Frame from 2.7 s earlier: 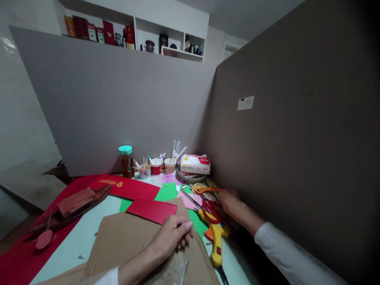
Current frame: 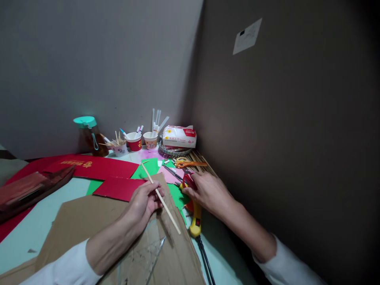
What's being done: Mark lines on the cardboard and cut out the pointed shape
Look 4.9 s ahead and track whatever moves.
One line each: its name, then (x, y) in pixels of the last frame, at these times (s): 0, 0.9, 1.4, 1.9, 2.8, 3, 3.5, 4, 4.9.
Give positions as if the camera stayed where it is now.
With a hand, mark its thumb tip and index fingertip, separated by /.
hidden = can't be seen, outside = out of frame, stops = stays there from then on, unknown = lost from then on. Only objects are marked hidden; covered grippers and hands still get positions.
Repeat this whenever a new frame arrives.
wooden chopstick: hidden (162, 207) (153, 211) (149, 224) (148, 222) (147, 226) stops
yellow hot glue gun: (196, 212) (196, 212) (201, 189) (169, 198) (165, 198) (166, 198) stops
silver and black utility knife: (173, 173) (173, 173) (173, 173) (177, 171) (182, 168) (196, 152) (171, 173) stops
right hand: (187, 188)/(192, 184) (189, 182)/(194, 180) (191, 172)/(201, 174) (157, 181)/(165, 178) (188, 178)/(194, 177) (199, 162)/(203, 163) (203, 194)/(208, 192) (197, 191)/(201, 188) (196, 185)/(196, 180)

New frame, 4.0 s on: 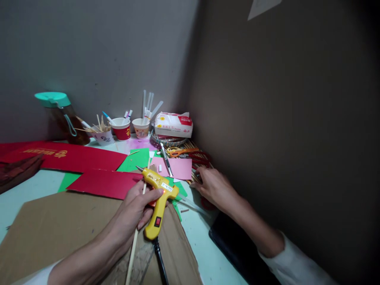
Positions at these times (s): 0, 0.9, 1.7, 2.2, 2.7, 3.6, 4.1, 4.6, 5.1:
wooden chopstick: (137, 226) (137, 226) (138, 226) (141, 214) (149, 194) (150, 191) (150, 192) (152, 192) (154, 191)
yellow hot glue gun: (161, 196) (162, 195) (162, 195) (162, 194) (165, 195) (164, 192) (164, 192) (167, 190) (169, 188)
left hand: (166, 185)/(159, 175) (166, 186)/(159, 186) (165, 184)/(160, 188) (165, 183)/(160, 176) (166, 187)/(164, 176) stops
right hand: (192, 184)/(196, 180) (192, 177)/(191, 172) (204, 176)/(206, 171) (189, 160)/(192, 154) (187, 157)/(190, 153) (189, 152)/(191, 148) (189, 141)/(191, 137) (137, 119)/(137, 112) (139, 122)/(140, 115)

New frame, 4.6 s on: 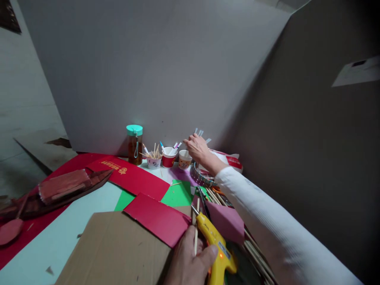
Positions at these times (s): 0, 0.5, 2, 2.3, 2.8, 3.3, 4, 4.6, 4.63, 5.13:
wooden chopstick: (195, 243) (195, 242) outside outside outside outside (198, 271) (199, 270) (199, 271) (191, 237)
yellow hot glue gun: (219, 252) (219, 248) (218, 238) (224, 241) (231, 250) (252, 236) (249, 263) stops
right hand: (184, 150)/(185, 145) (185, 153)/(187, 147) (210, 260)/(211, 219) (218, 244)/(223, 230) (223, 235)/(223, 225) (236, 222)/(241, 219) (176, 201)/(173, 193) (182, 192)/(185, 187) (186, 191)/(189, 186) (206, 218)/(215, 230)

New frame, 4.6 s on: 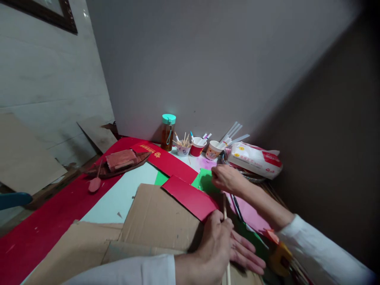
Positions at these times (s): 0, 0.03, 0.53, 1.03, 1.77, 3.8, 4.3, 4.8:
wooden chopstick: (227, 247) (228, 248) (225, 219) (242, 216) outside hidden hidden hidden
silver and black utility knife: (236, 207) (236, 207) (236, 207) (236, 207) (236, 207) (236, 207) (236, 207) (217, 206)
large brown cardboard sheet: (163, 226) (163, 226) (163, 226) (163, 226) (172, 232) (189, 260) (206, 256) (206, 256)
left hand: (230, 208)/(241, 218) (230, 208)/(242, 218) (230, 176)/(230, 177) (255, 174)/(251, 174) (207, 202)/(207, 187) outside outside (227, 227)/(223, 221)
right hand: (210, 181)/(213, 176) (214, 180)/(217, 176) (241, 206)/(248, 219) (239, 228)/(244, 235) unknown

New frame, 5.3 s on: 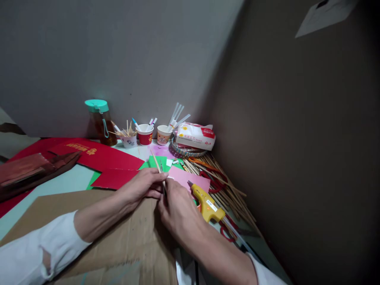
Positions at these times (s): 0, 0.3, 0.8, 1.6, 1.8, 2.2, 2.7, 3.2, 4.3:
wooden chopstick: (163, 180) (154, 189) (151, 192) (159, 190) (168, 187) (190, 182) (214, 175) stops
silver and black utility knife: (157, 189) (150, 193) (152, 195) (154, 198) (164, 191) hidden hidden hidden hidden
yellow-orange patterned pencil: hidden hidden hidden (189, 182) (199, 189) (251, 243) (263, 251) outside hidden
left hand: (171, 171)/(171, 177) (167, 173)/(168, 177) (167, 174)/(165, 181) (171, 171)/(171, 174) (179, 167)/(179, 170) unknown
right hand: (160, 196)/(162, 187) (178, 177)/(183, 176) (179, 169)/(182, 165) (190, 134)/(190, 140) (199, 138)/(201, 146) (228, 172)/(224, 182) (239, 266)/(247, 279) outside unknown

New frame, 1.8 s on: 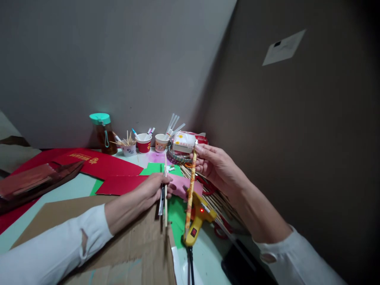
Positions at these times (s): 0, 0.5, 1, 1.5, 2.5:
wooden chopstick: (166, 192) (186, 186) (208, 179) stops
yellow-orange patterned pencil: (191, 190) (233, 232) (242, 238) outside hidden
right hand: (191, 146)/(192, 152) (214, 174)/(212, 183) (223, 251)/(231, 264) outside unknown

